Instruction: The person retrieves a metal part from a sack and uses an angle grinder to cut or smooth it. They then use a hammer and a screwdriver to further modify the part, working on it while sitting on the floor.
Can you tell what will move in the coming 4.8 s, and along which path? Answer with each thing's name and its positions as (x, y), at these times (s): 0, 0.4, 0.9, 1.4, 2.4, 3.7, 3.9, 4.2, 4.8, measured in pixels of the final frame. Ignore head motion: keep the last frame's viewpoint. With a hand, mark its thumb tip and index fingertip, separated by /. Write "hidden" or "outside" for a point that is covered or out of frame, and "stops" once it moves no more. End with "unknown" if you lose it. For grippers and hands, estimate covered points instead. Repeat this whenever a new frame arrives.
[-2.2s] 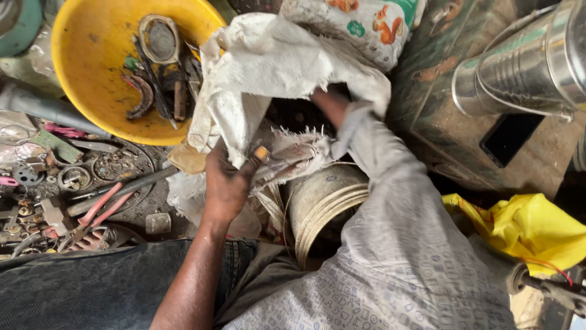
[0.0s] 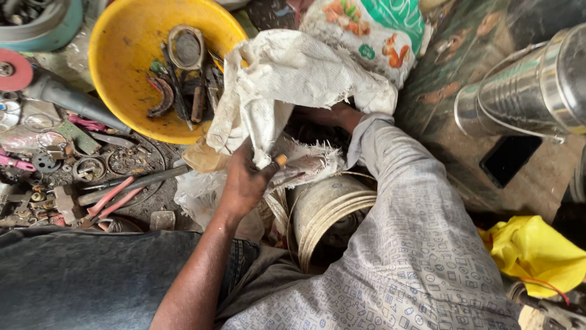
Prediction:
round metal cap: hidden (323, 117) outside outside outside outside outside outside outside
frayed white woven sack: (293, 90) (303, 84) outside stops
left hand: (284, 163)/(272, 137) (282, 167)/(240, 130) outside outside outside outside outside outside outside

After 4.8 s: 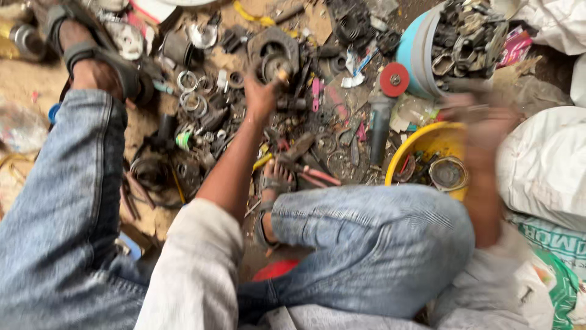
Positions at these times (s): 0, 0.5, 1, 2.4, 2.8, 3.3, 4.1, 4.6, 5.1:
round metal cap: (276, 70) (282, 40) (281, 45) (269, 52) (272, 63) (271, 59) stops
angle grinder with red disc: (383, 112) (390, 95) (397, 97) (338, 75) (327, 83) (324, 82) (326, 82) (316, 78) (324, 80)
left hand: (284, 77)/(262, 58) (274, 55)/(266, 31) (367, 169)/(356, 122) (271, 84)/(261, 35) (273, 88)/(268, 46) (276, 86)/(270, 42) (273, 82)/(268, 39) (267, 78)/(274, 40) (268, 70)/(267, 37)
right hand: (440, 112)/(448, 98) (373, 112)/(394, 102) (383, 120)/(385, 104) (329, 107)/(340, 73) (321, 113)/(332, 79) (319, 113)/(331, 76) (319, 112)/(331, 75) (305, 103)/(317, 62) (316, 109)/(328, 72)

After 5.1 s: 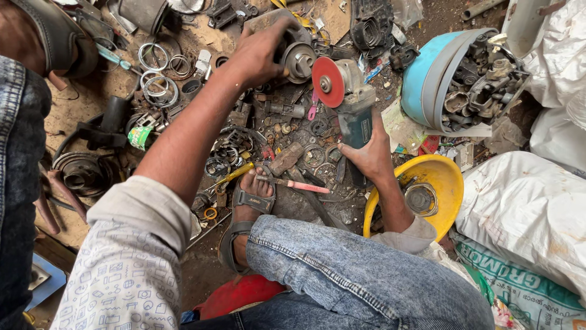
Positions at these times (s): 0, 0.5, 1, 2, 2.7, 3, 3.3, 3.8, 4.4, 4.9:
angle grinder with red disc: (354, 108) (353, 103) (346, 101) (346, 104) (344, 102) (343, 102) (343, 98) (343, 96) (342, 92) (342, 89)
left hand: (286, 73)/(296, 29) (290, 97)/(298, 32) (292, 89)/(294, 33) stops
right hand: (338, 144)/(363, 102) (338, 142)/(361, 101) (335, 142)/(359, 102) (332, 142)/(362, 99) (330, 140)/(359, 98) (330, 139)/(360, 98) (331, 136)/(356, 99) (333, 135)/(357, 96) (334, 133)/(358, 93) (332, 131)/(354, 92)

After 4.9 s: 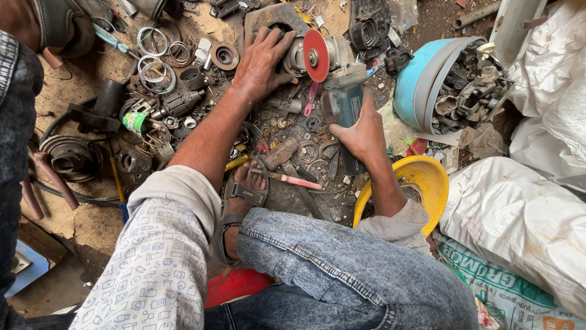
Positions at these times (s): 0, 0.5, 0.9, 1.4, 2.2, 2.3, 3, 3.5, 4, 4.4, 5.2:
round metal cap: (295, 58) (295, 58) (301, 59) (305, 52) (302, 57) (301, 56) (302, 54) (301, 54) (301, 55) (301, 53) (306, 50)
angle grinder with red disc: (344, 85) (345, 83) (365, 94) (376, 108) (351, 95) (350, 94) (347, 94) (345, 95) (344, 97) (345, 95) (355, 92)
left hand: (293, 85)/(296, 27) (293, 87)/(296, 29) (294, 85)/(298, 30) (305, 81)/(301, 29) (294, 77)/(307, 29) (294, 77)/(306, 29) (294, 73)/(304, 27) stops
right hand: (332, 126)/(355, 89) (332, 124)/(354, 91) (344, 132)/(367, 98) (354, 145)/(378, 113) (337, 133)/(359, 98) (335, 132)/(357, 98) (331, 132)/(355, 98) (330, 133)/(356, 97) (329, 133)/(356, 100) (329, 133)/(356, 99) (337, 131)/(361, 100)

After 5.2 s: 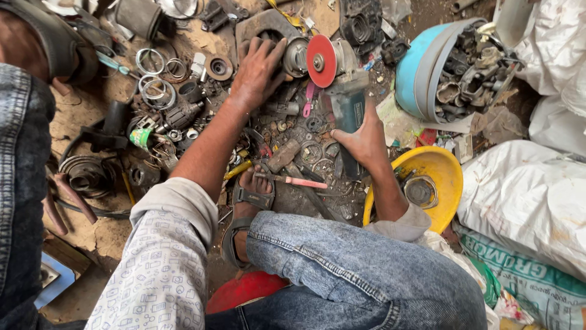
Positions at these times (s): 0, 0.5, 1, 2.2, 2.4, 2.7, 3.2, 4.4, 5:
round metal cap: (296, 57) (298, 63) (309, 52) (309, 52) (309, 52) (309, 52) (310, 42) (290, 133) (241, 226)
angle grinder with red disc: (346, 93) (361, 113) (394, 124) (393, 126) (391, 120) (388, 118) (389, 113) (365, 124) (365, 124)
pliers with pink handles: (291, 180) (291, 180) (291, 180) (291, 180) (291, 180) (291, 180) (291, 180) (325, 140) (362, 173)
left hand: (285, 79)/(285, 37) (291, 89)/(284, 29) (356, 217)/(377, 205) (304, 160)/(311, 134) (295, 150)/(298, 122) (302, 118)/(296, 65) (316, 75)/(311, 13) (322, 188)/(301, 130) outside/(235, 276)
right hand: (333, 133)/(353, 99) (343, 146)/(362, 113) (380, 153)/(384, 134) (383, 135)/(398, 130) (381, 131)/(395, 127) (377, 129)/(394, 129) (373, 129)/(403, 120) (369, 185)/(357, 174) outside/(406, 312)

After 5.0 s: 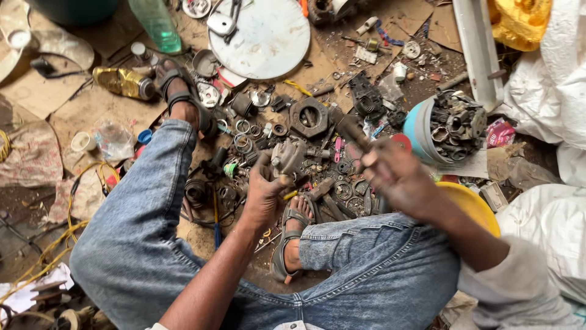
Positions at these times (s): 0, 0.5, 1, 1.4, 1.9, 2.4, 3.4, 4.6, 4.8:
round metal cap: (289, 159) (288, 183) (254, 179) (257, 181) (255, 179) (256, 167) (250, 185) (253, 215) (253, 212)
pliers with pink handles: (364, 148) (342, 181) (312, 209) (301, 227) (297, 204) (320, 204) (353, 183) (324, 234) (324, 230)
left hand: (291, 175)/(285, 152) (283, 196)/(274, 158) (203, 165)/(239, 155) (210, 162)/(238, 151) (212, 162)/(237, 154) (216, 160)/(240, 150) (213, 146)/(249, 151) (251, 177)/(264, 189) (245, 169)/(270, 178)
right hand: (367, 172)/(367, 158) (301, 193)/(301, 175) (285, 211)/(290, 195) (286, 223)/(286, 202) (287, 213)/(288, 194) (295, 209)/(289, 192) (316, 193)/(318, 169) (325, 225)/(313, 205) (326, 221)/(318, 206)

